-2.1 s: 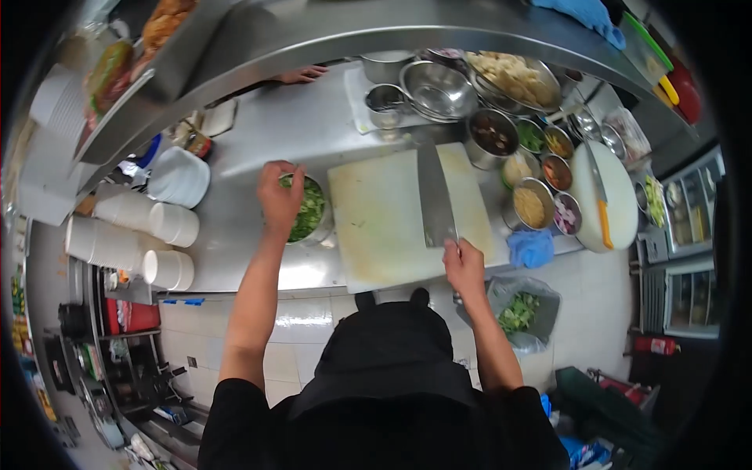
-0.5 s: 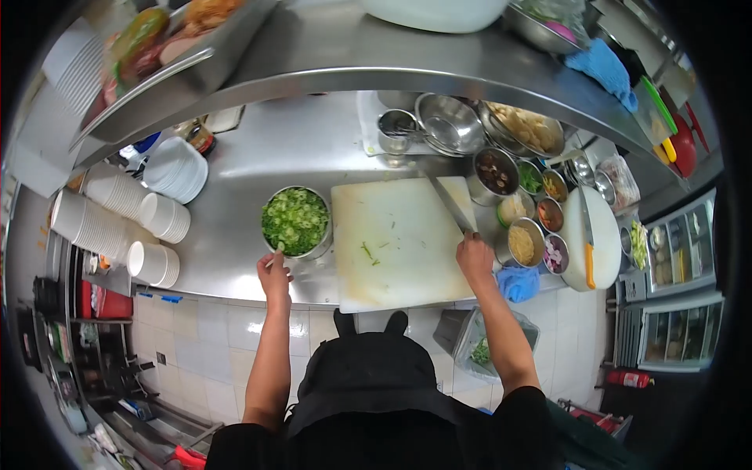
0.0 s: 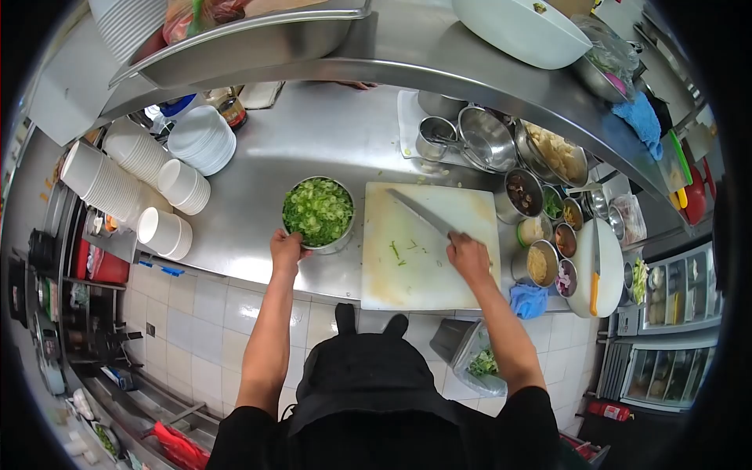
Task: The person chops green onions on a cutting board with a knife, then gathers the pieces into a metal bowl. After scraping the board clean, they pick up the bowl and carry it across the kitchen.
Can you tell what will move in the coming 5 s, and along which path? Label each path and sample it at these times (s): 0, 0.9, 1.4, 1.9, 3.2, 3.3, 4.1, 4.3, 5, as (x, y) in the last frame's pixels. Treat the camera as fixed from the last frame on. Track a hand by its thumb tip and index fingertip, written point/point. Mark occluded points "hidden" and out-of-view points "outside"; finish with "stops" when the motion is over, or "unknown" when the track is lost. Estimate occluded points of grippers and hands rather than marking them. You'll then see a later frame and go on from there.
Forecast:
steel cleaver with metal handle: (430, 219) (429, 216) (489, 283) (425, 297) (253, 253) (262, 254) (265, 222) (287, 225) (470, 259)
metal bowl of chopped green onions: (318, 214) (279, 214) stops
left hand: (299, 231)/(293, 231) (257, 234)/(254, 235) (398, 256)/(390, 232) (406, 274)/(381, 245) (275, 218)/(272, 187) (274, 213)/(267, 187) (200, 188)/(234, 181) (286, 232)/(287, 197) (240, 220)/(242, 221)
right hand: (453, 243)/(453, 235) (455, 236)/(453, 230) (493, 304)/(491, 314) (423, 314)/(422, 327) (306, 278)/(310, 297) (317, 283)/(319, 303) (318, 246)/(330, 249) (331, 245)/(331, 231) (468, 288)/(482, 286)

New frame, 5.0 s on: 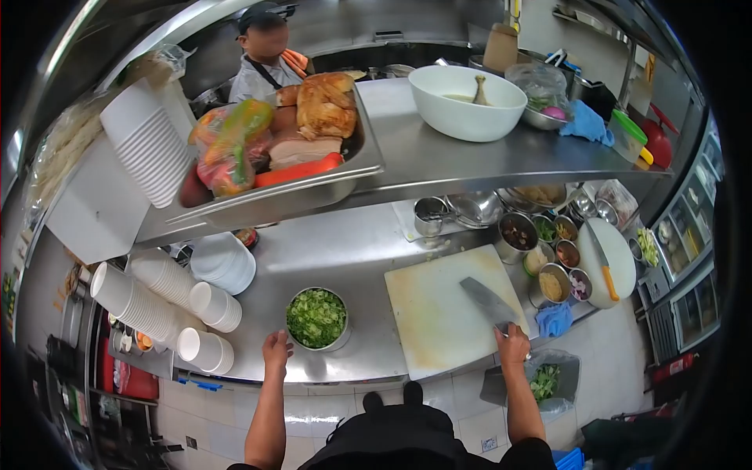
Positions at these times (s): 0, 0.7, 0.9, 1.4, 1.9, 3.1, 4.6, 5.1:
steel cleaver with metal handle: (491, 305) (475, 300) stops
metal bowl of chopped green onions: (317, 318) (317, 319) (316, 319) hidden hidden (288, 348) stops
left hand: (283, 329)/(283, 331) (294, 332)/(292, 332) (294, 335)/(291, 335) (288, 339)/(287, 340) (293, 336)/(293, 337) (279, 370)/(275, 370) (357, 393)/(361, 395) (387, 374)/(405, 375)
right hand: (497, 331)/(509, 324) (467, 276)/(466, 273) (465, 241)/(466, 238) (365, 276)/(366, 276) (381, 273)/(382, 272) (384, 289)/(383, 266) (352, 315)/(351, 307) (366, 299)/(368, 293)

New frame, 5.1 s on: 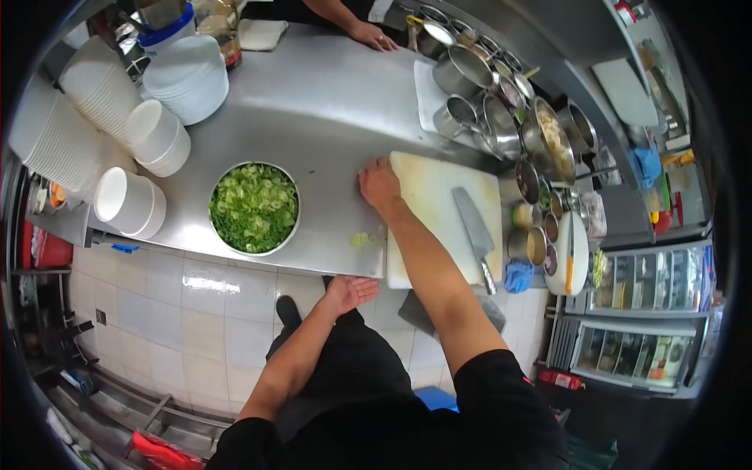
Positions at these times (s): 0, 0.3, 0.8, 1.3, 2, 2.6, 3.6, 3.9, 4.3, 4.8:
small bunch of green onion bits: (361, 240) (350, 251) (332, 270) (314, 289) hidden hidden hidden hidden hidden hidden
left hand: (351, 271)/(371, 276) (350, 272)/(367, 272) (340, 273)/(350, 274) (311, 272)/(318, 274) (243, 210)/(251, 177) (257, 202)/(255, 172) (218, 141)/(252, 152) (193, 139)/(249, 148) (190, 142)/(240, 168) (201, 149)/(244, 169)
right hand: (363, 174)/(369, 167) (353, 262)/(358, 259) (333, 273)/(333, 266) (311, 227)/(312, 226) (307, 194)/(288, 184) (260, 209)/(267, 179) (266, 195)/(261, 180) (195, 215)/(193, 204) (238, 193)/(236, 186) (242, 192)/(243, 183)

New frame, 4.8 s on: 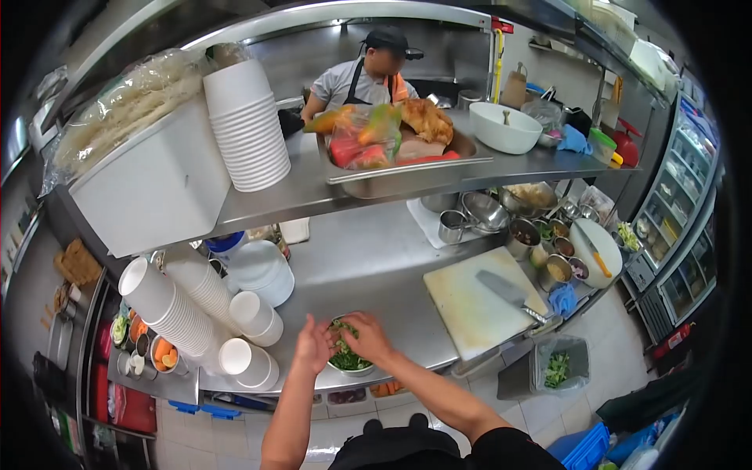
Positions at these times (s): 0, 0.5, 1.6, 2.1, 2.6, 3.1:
metal bowl of chopped green onions: (350, 347) (350, 347) (375, 419) (517, 437) (605, 394) (650, 364)
left hand: (309, 311)/(337, 319) (309, 318)/(330, 318) (352, 433)/(347, 426) (495, 452)/(495, 444) (590, 399)/(588, 396) (643, 367)/(641, 363)
right hand: (345, 326)/(344, 322) (358, 329)/(359, 321) (530, 456)/(529, 440) (574, 449)/(582, 431) (600, 420)/(611, 411) (643, 378)/(650, 380)

